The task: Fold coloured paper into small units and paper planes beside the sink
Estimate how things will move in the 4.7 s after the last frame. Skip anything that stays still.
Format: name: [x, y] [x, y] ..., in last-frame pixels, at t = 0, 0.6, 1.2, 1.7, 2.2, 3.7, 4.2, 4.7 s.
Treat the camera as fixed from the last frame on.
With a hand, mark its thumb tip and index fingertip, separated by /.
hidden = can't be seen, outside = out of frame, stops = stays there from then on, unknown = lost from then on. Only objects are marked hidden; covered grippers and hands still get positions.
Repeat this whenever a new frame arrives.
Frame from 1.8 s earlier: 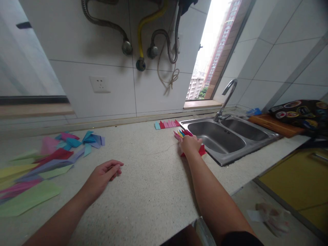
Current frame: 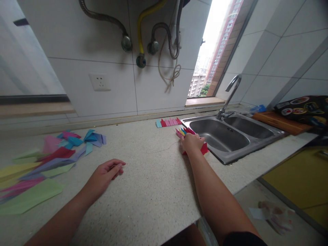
lavender paper plane: [52, 165] [52, 165] [52, 165] [52, 165] [52, 165] hidden [56, 162] [56, 159]
left hand: [122, 164]/[125, 165] [122, 164]/[125, 164] [122, 164]/[125, 167] [122, 163]/[123, 167] [125, 166]/[127, 170] [67, 154]/[73, 148] [46, 168]/[53, 160] [39, 164]/[47, 161]
right hand: [182, 136]/[185, 140] [161, 142]/[163, 144] [121, 160]/[122, 161] [124, 160]/[124, 164] stops

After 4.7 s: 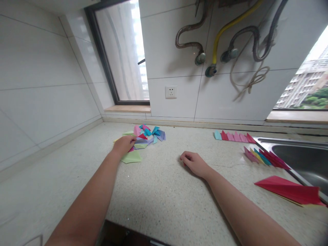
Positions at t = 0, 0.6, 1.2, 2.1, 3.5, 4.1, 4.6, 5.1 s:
lavender paper plane: [140, 141] [138, 136] [166, 139] [178, 152] [177, 150] [177, 150] [179, 151] [178, 154]
left hand: [135, 141]/[137, 141] [134, 136]/[136, 135] [162, 141]/[161, 139] [174, 155]/[176, 152] [176, 157]/[179, 156] [175, 156]/[180, 155] [173, 155]/[176, 151] [174, 157]/[178, 155]
right hand: [183, 158]/[182, 162] [183, 158]/[182, 163] [183, 156]/[182, 160] [183, 158]/[182, 150] [185, 158]/[182, 158] [185, 159]/[183, 160] [186, 156]/[185, 154] [186, 159]/[184, 157]

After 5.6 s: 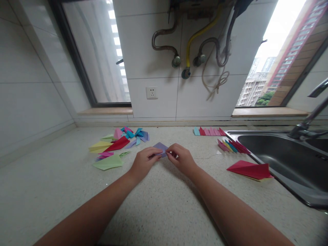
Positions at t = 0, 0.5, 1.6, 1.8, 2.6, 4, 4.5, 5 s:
left hand: [160, 155]/[164, 152] [160, 154]/[162, 153] [161, 156]/[163, 155] [161, 156]/[163, 155] [154, 152]/[156, 149] [157, 154]/[158, 152] stops
right hand: [168, 154]/[166, 154] [168, 155]/[166, 155] [166, 156]/[164, 157] [166, 157]/[164, 157] [169, 151]/[168, 151] [168, 151]/[167, 152] [170, 148]/[170, 149] [173, 144]/[172, 144]

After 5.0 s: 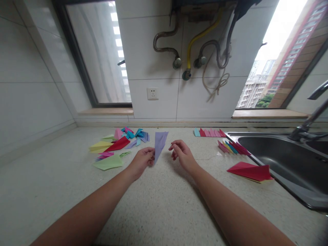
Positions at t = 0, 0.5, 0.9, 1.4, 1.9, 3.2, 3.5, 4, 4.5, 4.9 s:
left hand: [157, 152]/[158, 152] [160, 156]/[162, 153] [157, 151]/[160, 152] [159, 154]/[159, 156] [154, 150]/[152, 152] [159, 157]/[158, 151] [161, 158]/[159, 150] [161, 159]/[162, 153] [159, 156]/[158, 154] [155, 152]/[154, 150]
right hand: [174, 145]/[173, 144] [164, 153]/[165, 151] [164, 153]/[166, 156] [165, 152]/[168, 155] [168, 148]/[169, 151] [165, 153]/[166, 154] [161, 157]/[161, 158] [161, 157]/[161, 156] [164, 155]/[164, 152] [176, 144]/[176, 141]

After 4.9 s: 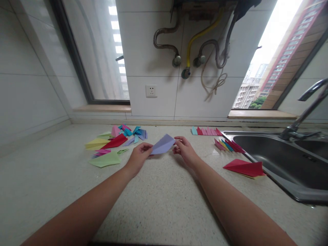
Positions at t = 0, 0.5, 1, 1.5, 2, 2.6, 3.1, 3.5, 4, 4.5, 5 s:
lavender paper plane: [163, 145] [162, 150] [163, 152] [165, 145] [165, 139] [169, 143] [167, 144] [167, 144] [166, 145] [166, 146] [163, 144]
left hand: [154, 149]/[153, 147] [154, 149]/[154, 147] [148, 145]/[153, 145] [145, 143]/[150, 143] [148, 145]/[153, 148] [150, 145]/[155, 152] [154, 148]/[156, 154] [155, 150]/[157, 156] [160, 155]/[162, 161] [161, 158]/[165, 156] [159, 158]/[163, 150]
right hand: [175, 141]/[175, 139] [172, 145]/[170, 143] [172, 146]/[170, 143] [178, 141]/[177, 139] [180, 139]/[178, 137] [183, 137]/[182, 136] [178, 141]/[177, 139] [173, 146]/[171, 143] [164, 153]/[164, 153] [166, 152]/[164, 152] [171, 146]/[169, 145]

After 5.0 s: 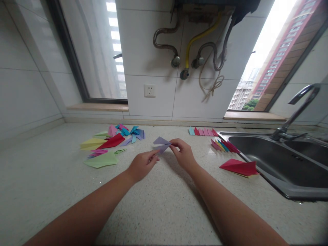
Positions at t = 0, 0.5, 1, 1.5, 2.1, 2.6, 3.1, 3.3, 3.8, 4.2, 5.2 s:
left hand: [157, 158]/[161, 150] [154, 153]/[157, 151] [151, 150]/[154, 149] [145, 145]/[146, 142] [146, 145]/[147, 143] [160, 156]/[159, 146] [153, 150]/[152, 145] [151, 148]/[149, 144] [149, 147]/[147, 143] stops
right hand: [170, 146]/[168, 145] [173, 143]/[171, 142] [173, 143]/[171, 141] [175, 142]/[174, 140] [175, 142]/[174, 141] [165, 152]/[161, 150] [167, 149]/[165, 146] [172, 145]/[171, 143] [173, 145]/[171, 141] [173, 145]/[171, 140] [172, 145]/[170, 143]

